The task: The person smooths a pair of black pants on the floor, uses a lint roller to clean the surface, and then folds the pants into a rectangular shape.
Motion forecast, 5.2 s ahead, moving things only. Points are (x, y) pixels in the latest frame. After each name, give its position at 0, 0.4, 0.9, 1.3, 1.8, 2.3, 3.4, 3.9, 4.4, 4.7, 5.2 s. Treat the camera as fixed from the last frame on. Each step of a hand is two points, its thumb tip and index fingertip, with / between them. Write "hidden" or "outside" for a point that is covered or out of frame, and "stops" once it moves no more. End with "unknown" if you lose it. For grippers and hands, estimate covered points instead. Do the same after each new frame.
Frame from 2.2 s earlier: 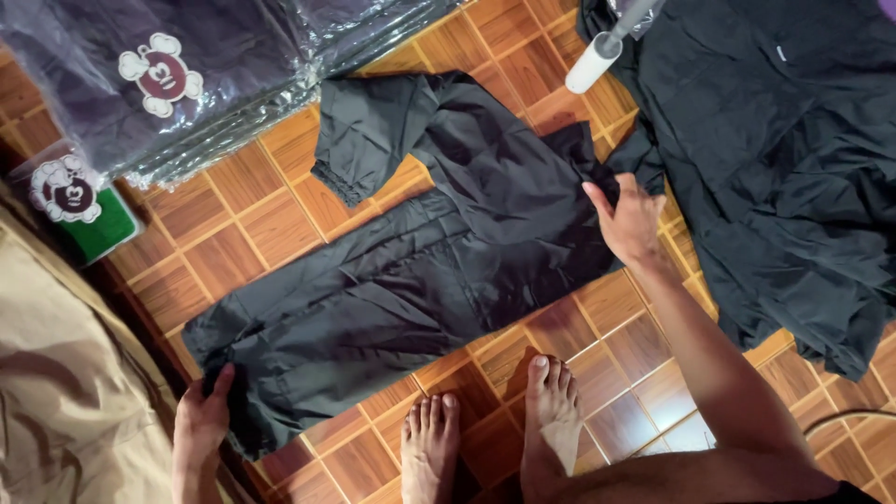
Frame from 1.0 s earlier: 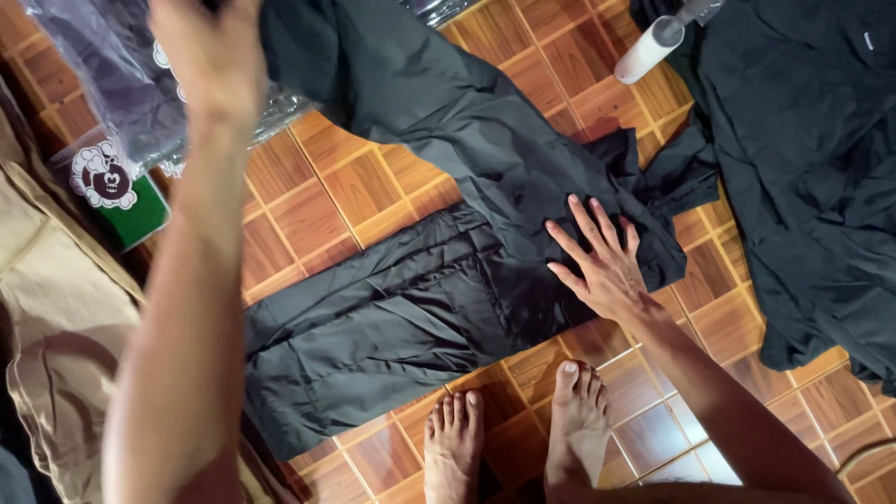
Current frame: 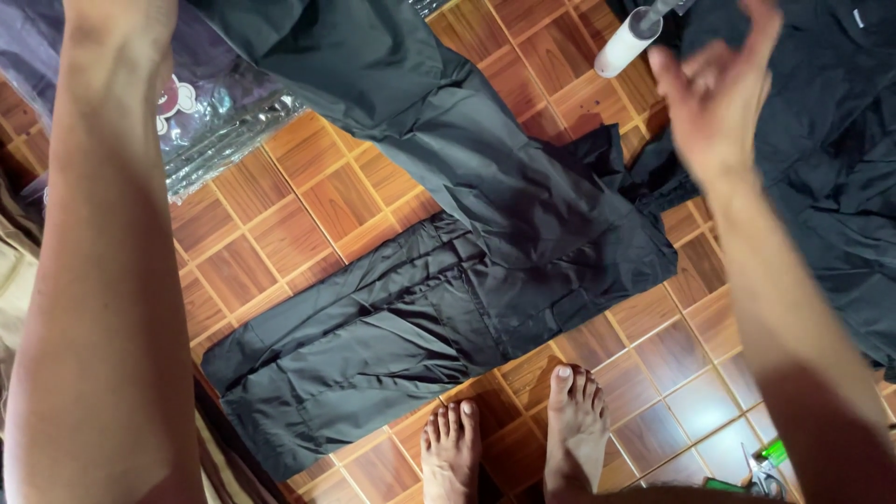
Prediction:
black pants: (469, 266) (471, 265) (467, 265) (464, 259) (456, 352) (422, 293) (418, 292) (439, 293) (436, 287) (437, 281) (433, 289)
white lint roller with gray handle: (641, 28) (638, 19) (477, 40) (563, 194) (700, 86) (597, 42) (594, 57) stops
left hand: (464, 420)/(462, 404) (464, 419)/(463, 401) (463, 418)/(460, 402) (465, 414)/(462, 397) (133, 322)/(170, 277) (178, 438)/(190, 438) (206, 406)/(180, 371) (241, 368)/(235, 370) (237, 356)/(237, 357) (235, 351)/(234, 353) (228, 358)/(222, 359)
right hand: (649, 47)/(731, 2) outside (568, 20)/(562, 14) (616, 153)/(612, 163) (810, 53)/(809, 51) outside/(628, 11) (611, 246)/(615, 248) (606, 270)/(604, 263) (466, 223)/(473, 204) (476, 208)/(477, 208) (482, 205)/(482, 201)

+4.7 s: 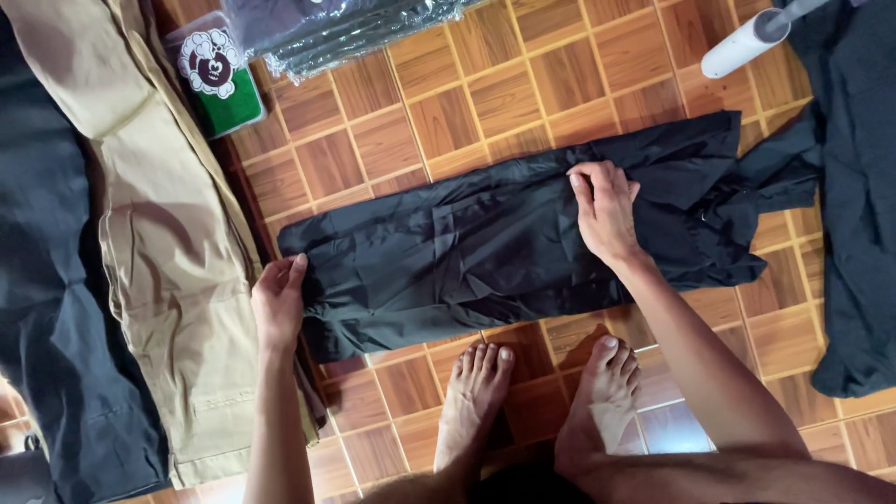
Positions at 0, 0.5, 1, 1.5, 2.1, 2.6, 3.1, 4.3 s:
black pants: (511, 241) (504, 247) (503, 249) (487, 247) (493, 257) (491, 260) (486, 259) (539, 248)
left hand: (300, 256)/(297, 259) (291, 261)/(284, 261) (302, 283)/(277, 263) (302, 292)/(279, 283) (270, 286)/(268, 284) (280, 290)/(272, 295) (290, 290)/(268, 288) (330, 296)/(318, 304)
right hand: (574, 177)/(573, 177) (582, 175)/(582, 170) (630, 249)/(657, 211) (688, 240)/(688, 236) (750, 292)/(770, 252) (752, 265)/(744, 258) (788, 306)/(779, 297) (572, 310)/(576, 302)

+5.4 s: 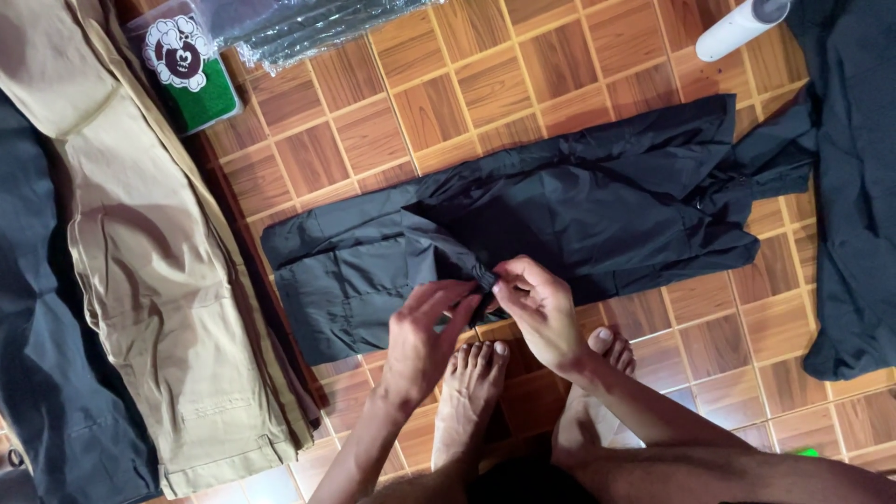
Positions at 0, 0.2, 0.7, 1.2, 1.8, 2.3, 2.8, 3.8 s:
left hand: (478, 298)/(474, 288) (459, 293)/(463, 283) (422, 286)/(424, 294) (394, 290)/(397, 313) (410, 271)/(426, 267) (418, 275)/(434, 270) (432, 290)/(427, 280) (413, 311)/(396, 301)
right hand: (496, 285)/(491, 281) (482, 296)/(482, 273) (494, 286)/(491, 281) (487, 286)/(486, 306) (511, 266)/(502, 259) (509, 256)/(505, 256) (508, 277)/(513, 269) (430, 338)/(425, 304)

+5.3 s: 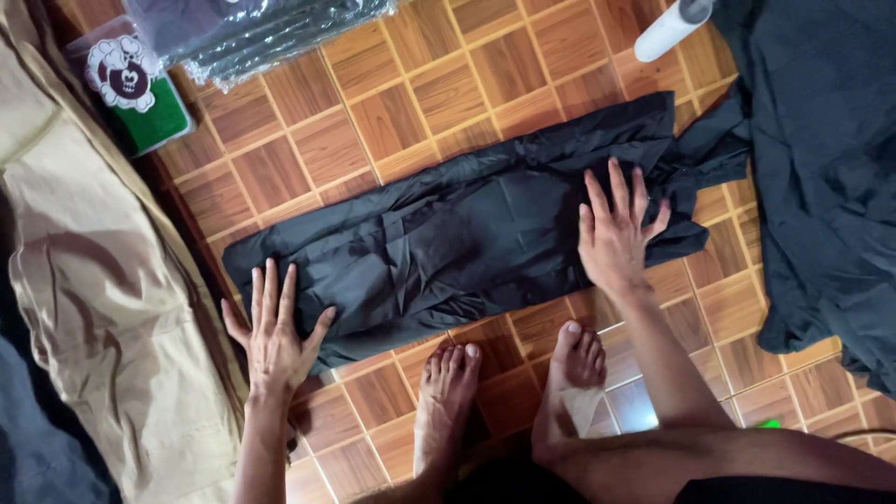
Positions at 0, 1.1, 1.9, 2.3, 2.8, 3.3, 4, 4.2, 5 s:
black pants: (469, 238) (458, 242) (452, 242) (455, 240) (451, 241) (452, 243) (477, 233) (477, 231) (471, 229)
white lint roller with gray handle: (687, 14) (687, 14) (687, 14) (687, 14) (687, 14) (687, 14) (684, 27) (694, 30) (378, 294)
left hand: (332, 311)/(292, 266) (443, 263)/(417, 213) (318, 307)/(285, 274) (314, 301)/(284, 273) (292, 319)/(251, 298) (292, 319)/(248, 298) (259, 310)/(247, 298) (284, 307)/(264, 293) (285, 308)/(271, 283)
right hand: (585, 207)/(585, 174) (458, 249)/(452, 198) (719, 191)/(707, 182) (694, 221)/(693, 213) (714, 254)/(718, 253) (632, 260)/(662, 229) (729, 5)/(722, 20) (720, 26)/(728, 16) (408, 322)/(384, 300)

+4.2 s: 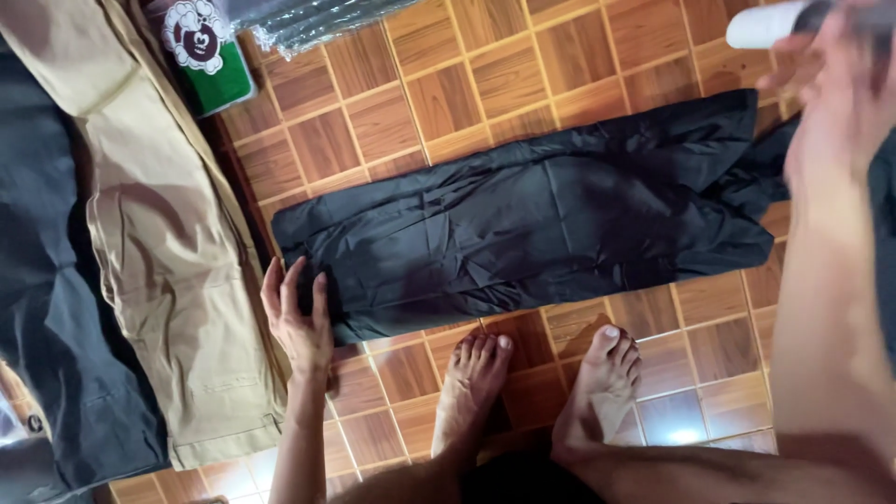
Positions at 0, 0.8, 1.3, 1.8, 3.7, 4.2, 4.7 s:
black pants: (518, 224) (511, 221) (504, 213) (495, 217) (545, 201) (582, 169) (609, 170)
white lint roller with gray handle: (798, 21) (410, 276) (527, 267) (653, 234) outside stops
left hand: (318, 279)/(300, 262) (318, 279)/(307, 253) (318, 275)/(307, 252) (318, 272)/(307, 248) (351, 257)/(325, 236) (448, 222)/(417, 190) (526, 243)/(524, 216)
right hand: (833, 19)/(843, 7) (437, 308)/(415, 283) (549, 295)/(539, 274) (654, 274)/(660, 253) unknown

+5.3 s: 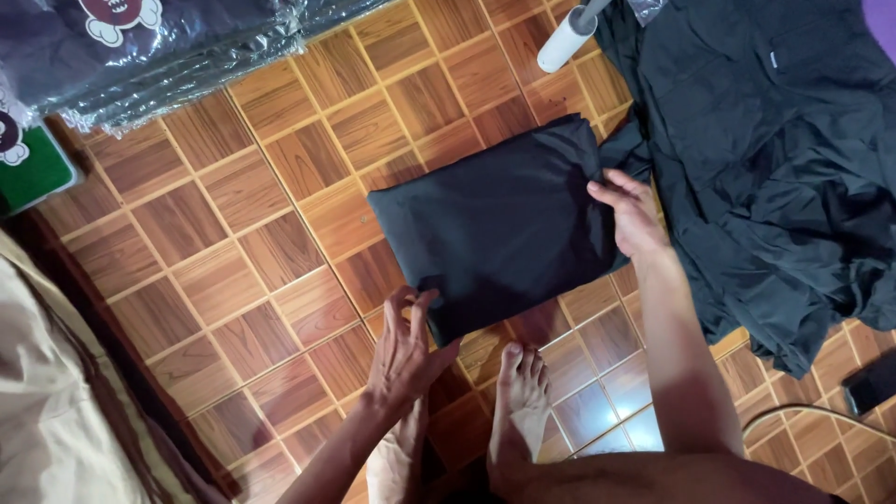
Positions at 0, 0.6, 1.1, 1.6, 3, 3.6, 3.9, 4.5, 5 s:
black pants: (497, 227) (494, 223) (413, 212) (419, 223) (412, 239) (409, 239) (410, 246) (404, 245) (406, 237)
left hand: (457, 338)/(432, 291) (432, 340)/(415, 302) (342, 321)/(310, 296) (353, 327)/(329, 311) (298, 214)/(274, 217) (297, 223)/(281, 201) (299, 216)/(287, 218) (292, 217)/(280, 214) (373, 303)/(327, 242)
right hand: (587, 185)/(594, 172) (583, 172)/(591, 168) (514, 201)/(528, 172) (521, 215)/(543, 188) (480, 134)/(492, 135) (492, 131)/(490, 114) (453, 143)/(454, 140) (443, 145)/(442, 136) (511, 241)/(528, 227)

